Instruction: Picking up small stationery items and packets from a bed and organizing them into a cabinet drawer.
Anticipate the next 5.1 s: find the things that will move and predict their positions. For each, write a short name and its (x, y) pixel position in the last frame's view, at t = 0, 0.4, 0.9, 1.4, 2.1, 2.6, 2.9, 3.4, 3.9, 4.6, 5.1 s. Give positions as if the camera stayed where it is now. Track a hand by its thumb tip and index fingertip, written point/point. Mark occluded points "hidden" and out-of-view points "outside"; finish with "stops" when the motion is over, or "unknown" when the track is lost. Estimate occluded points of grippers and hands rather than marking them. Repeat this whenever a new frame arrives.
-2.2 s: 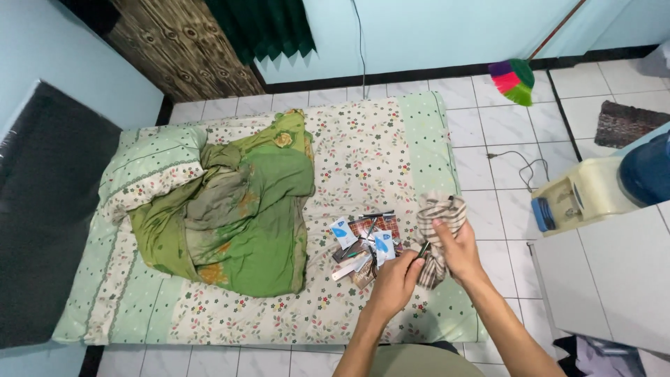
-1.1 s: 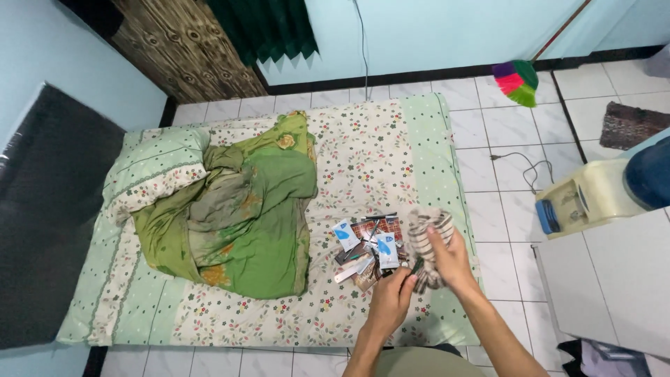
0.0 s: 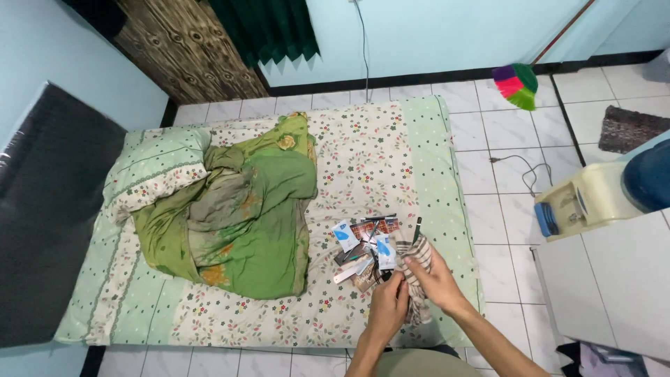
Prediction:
dark green pencil: (409, 254) (426, 249) (415, 247) (394, 259) (414, 248) (410, 256) (414, 253) (416, 245) (419, 250) (418, 253) (416, 246)
beige striped cloth: (417, 267) (454, 210) (417, 260) (419, 279) (417, 249) (422, 252) (429, 243) (418, 249) (435, 244) (433, 239) (430, 241)
left hand: (406, 282)/(408, 290) (412, 281)/(411, 291) (404, 275)/(408, 271) (378, 243)/(386, 252) (409, 279)/(404, 288) (409, 268)/(407, 285) (403, 265)/(408, 274) (405, 265)/(400, 280) (411, 263)/(404, 279) (411, 266)/(403, 282) (410, 260)/(401, 277)
right hand: (405, 257)/(401, 245) (454, 199)/(451, 192) (411, 250)/(404, 237) (414, 285)/(412, 286) (415, 247)/(408, 240) (414, 242)/(406, 227) (429, 232)/(424, 231) (418, 244)/(413, 245) (432, 233)/(428, 229) (431, 228)/(426, 232) (429, 228)/(428, 229)

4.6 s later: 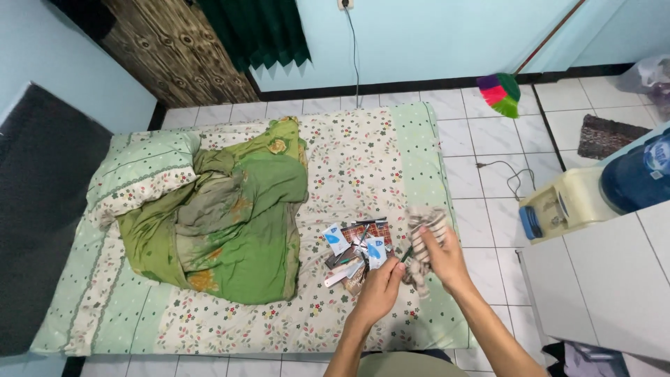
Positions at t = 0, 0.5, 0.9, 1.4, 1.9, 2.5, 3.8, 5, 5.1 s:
dark green pencil: (409, 252) (407, 246) (400, 249) (404, 250) (421, 236) (408, 231) (402, 222) (381, 239) (372, 229)
beige striped cloth: (424, 239) (421, 241) (414, 237) (414, 244) (440, 222) (405, 229) (397, 232) (401, 268) (419, 267)
left hand: (402, 265)/(395, 281) (402, 260)/(393, 277) (397, 258)/(403, 262) (402, 260)/(401, 274) (415, 252)/(407, 269) (402, 248)/(403, 262) (392, 248)/(389, 263) (364, 212)/(364, 221) (338, 208)/(339, 219)
right hand: (422, 228)/(417, 232) (420, 228)/(419, 229) (406, 251)/(401, 231) (412, 244)/(406, 226) (438, 232)/(446, 205) (411, 234)/(409, 218) (401, 222)/(394, 223) (392, 266)/(382, 259) (412, 267)/(402, 263)

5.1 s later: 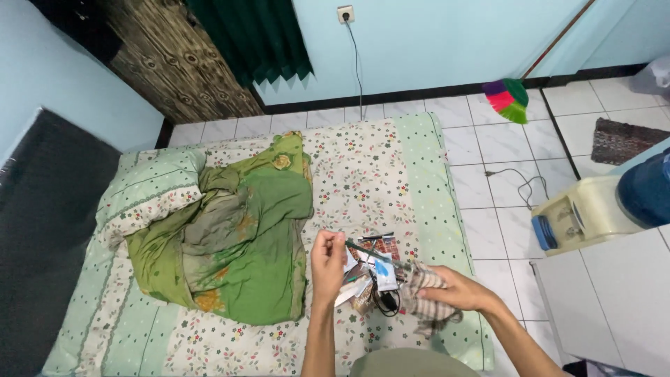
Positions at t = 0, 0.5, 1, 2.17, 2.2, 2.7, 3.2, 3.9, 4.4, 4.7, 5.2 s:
dark green pencil: (377, 256) (416, 235) (418, 266) (359, 227) (366, 225) (408, 234) (410, 246) (420, 268) (412, 261) (412, 266) (425, 272)
beige striped cloth: (427, 294) (412, 263) (434, 240) (422, 270) (423, 270) (410, 265) (410, 262) (443, 237) (469, 228) (424, 266) (452, 255)
left hand: (340, 235)/(342, 246) (403, 276)/(401, 275) (413, 282)/(403, 294) (326, 236)/(337, 238) (331, 237)/(341, 239) (392, 268)/(392, 275) (400, 275)/(406, 272) (412, 280)/(405, 298) (396, 281)/(387, 299) (407, 280)/(403, 295) (408, 290)/(393, 307)
right hand: (419, 295)/(409, 289) (407, 251)/(403, 245) (432, 228)/(426, 228) (416, 261)/(411, 255) (419, 257)/(415, 250) (416, 248)/(411, 235) (408, 254)/(417, 232) (451, 219)/(461, 229) (480, 212)/(484, 213) (422, 256)/(427, 239) (458, 237)/(457, 230)

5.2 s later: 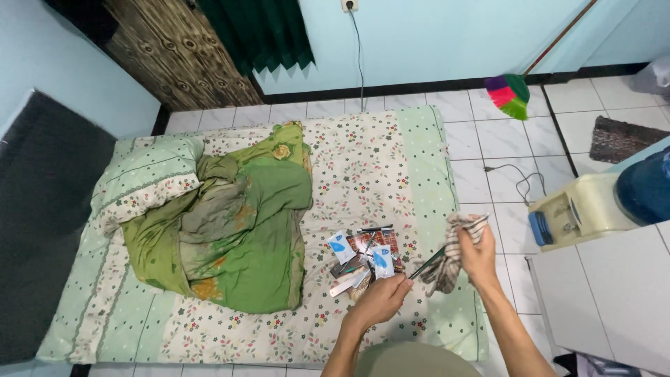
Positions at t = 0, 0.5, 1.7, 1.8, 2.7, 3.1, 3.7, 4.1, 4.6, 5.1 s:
dark green pencil: (428, 263) (417, 252) (418, 242) (418, 242) (420, 255) (415, 256) (413, 252) (418, 255) (419, 243) (420, 240)
beige striped cloth: (454, 247) (421, 263) (434, 234) (433, 236) (437, 242) (428, 255) (424, 249) (429, 248) (438, 237) (420, 258)
left hand: (411, 281)/(396, 297) (407, 272)/(405, 287) (406, 265)/(399, 282) (405, 264)/(399, 281) (410, 271)/(402, 287) (409, 272)/(403, 290) (409, 270)/(407, 287) (410, 275)/(409, 293) (408, 268)/(405, 285) (407, 269)/(401, 286)
right hand: (461, 230)/(460, 223) (427, 244)/(417, 236) (444, 230)/(448, 215) (445, 229)/(433, 222) (443, 221)/(437, 219) (424, 232)/(415, 228) (431, 233)/(428, 226) (427, 233)/(422, 229) (443, 226)/(434, 219) (415, 246)/(408, 235)

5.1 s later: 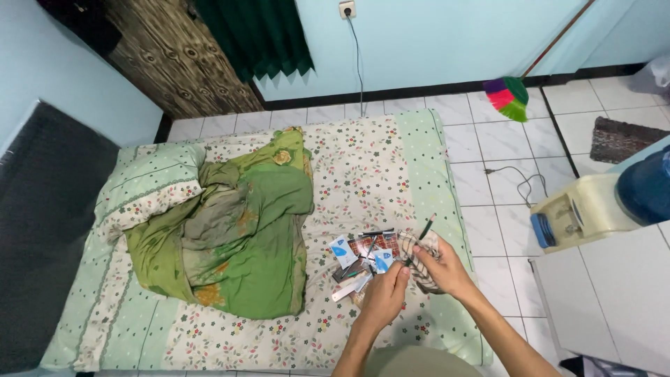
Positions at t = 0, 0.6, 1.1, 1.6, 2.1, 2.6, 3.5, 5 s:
dark green pencil: (419, 240) (407, 280) (394, 226) (419, 246) (426, 258) (419, 245) (393, 261) (407, 242)
beige striped cloth: (420, 259) (413, 270) (422, 267) (418, 266) (443, 249) (418, 271) (414, 284) (418, 233)
left hand: (407, 269)/(400, 286) (400, 248)/(403, 252) (354, 236)/(359, 236) (408, 273)/(407, 288) (414, 280)/(399, 296) (407, 274)/(404, 290) (382, 237)/(385, 251) (405, 252)/(402, 269)
right hand: (415, 246)/(407, 236) (406, 281)/(399, 280) (432, 251)/(424, 242) (417, 252)/(412, 245) (453, 228)/(449, 224) (410, 256)/(402, 252) (401, 289)/(400, 288) (420, 227)/(423, 210)

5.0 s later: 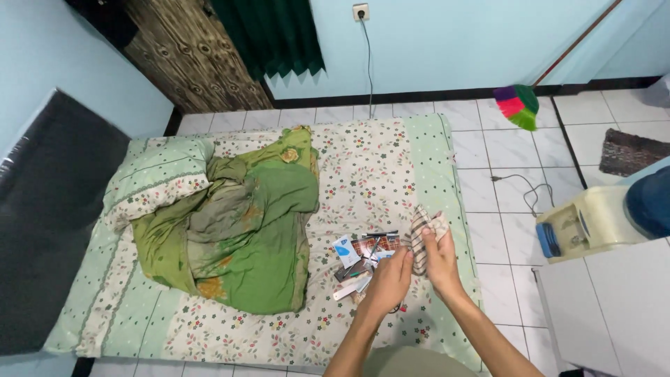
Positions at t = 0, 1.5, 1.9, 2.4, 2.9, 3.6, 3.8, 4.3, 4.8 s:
dark green pencil: (414, 244) (421, 251) (418, 294) (389, 259) (415, 268) (432, 244) (432, 253) (432, 249) (430, 247)
beige striped cloth: (425, 236) (428, 252) (420, 276) (424, 289) (463, 266) (428, 265) (433, 270) (434, 268) (431, 273)
left hand: (411, 253)/(408, 270) (413, 266)/(410, 285) (409, 253)/(409, 257) (363, 231)/(368, 239) (395, 273)/(374, 286) (415, 274)/(404, 289) (417, 280)/(407, 293) (418, 278)/(405, 293) (414, 279)/(413, 289)
right hand: (427, 229)/(430, 213) (425, 243)/(422, 237) (407, 280)/(401, 276) (416, 293)/(408, 288) (453, 261)/(449, 261) (425, 248)/(423, 249) (440, 241)/(438, 240) (435, 242)/(434, 247) (426, 254)/(426, 254)

